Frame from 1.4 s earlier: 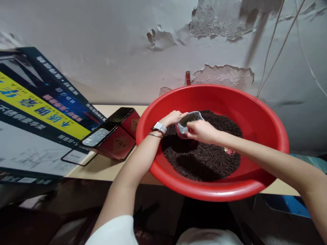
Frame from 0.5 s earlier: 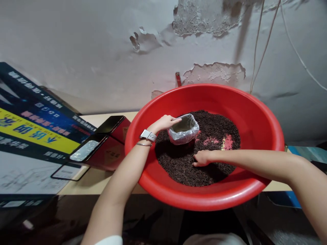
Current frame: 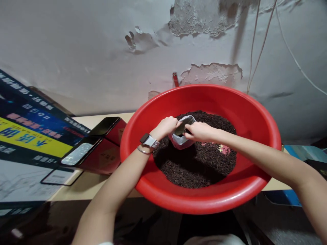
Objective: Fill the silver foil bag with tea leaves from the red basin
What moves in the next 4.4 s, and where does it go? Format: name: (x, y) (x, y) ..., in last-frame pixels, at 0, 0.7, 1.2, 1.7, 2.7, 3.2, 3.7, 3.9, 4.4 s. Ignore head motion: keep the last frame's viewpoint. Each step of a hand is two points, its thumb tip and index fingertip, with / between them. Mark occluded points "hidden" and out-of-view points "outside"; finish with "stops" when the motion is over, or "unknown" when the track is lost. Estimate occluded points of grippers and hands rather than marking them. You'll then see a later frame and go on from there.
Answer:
red tin lined with silver foil bag: (182, 132) (186, 133) (189, 136) (186, 132) stops

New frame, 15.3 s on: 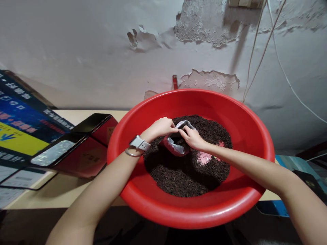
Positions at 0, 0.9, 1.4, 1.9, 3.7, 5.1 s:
red tin lined with silver foil bag: (178, 140) (181, 138) (177, 131) (180, 128) (182, 133) (183, 135)
left hand: (178, 130)/(171, 135) (178, 130)/(170, 134) (167, 124)/(166, 126) (169, 120)/(167, 124) (174, 126)/(172, 130) (176, 128)/(176, 131)

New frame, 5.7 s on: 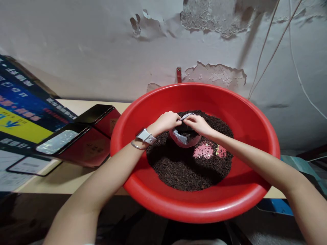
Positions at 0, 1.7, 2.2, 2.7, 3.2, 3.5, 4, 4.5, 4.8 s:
red tin lined with silver foil bag: (185, 132) (186, 124) (187, 128) (188, 131) (187, 128) (187, 128) (192, 136) (192, 135) (191, 133)
left hand: (181, 122)/(180, 125) (175, 121)/(175, 122) (180, 122)/(180, 123) (183, 125)/(184, 126) (178, 123)/(180, 125) (177, 123)/(179, 125) (183, 128)/(188, 128) (184, 127)/(186, 129) (183, 126)/(185, 128)

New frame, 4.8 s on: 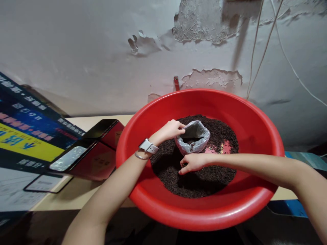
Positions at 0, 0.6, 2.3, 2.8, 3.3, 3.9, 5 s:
left hand: (184, 132)/(186, 133) (182, 133)/(183, 137) (184, 134)/(189, 133) (185, 133)/(187, 132) (180, 129)/(179, 132) (184, 131)/(184, 133) (182, 132)/(184, 133)
right hand: (178, 175)/(184, 174) (185, 137)/(181, 129) (193, 195)/(188, 179) (180, 164)/(181, 161) (180, 137)/(177, 125) (187, 135)/(183, 129) (193, 195)/(186, 175)

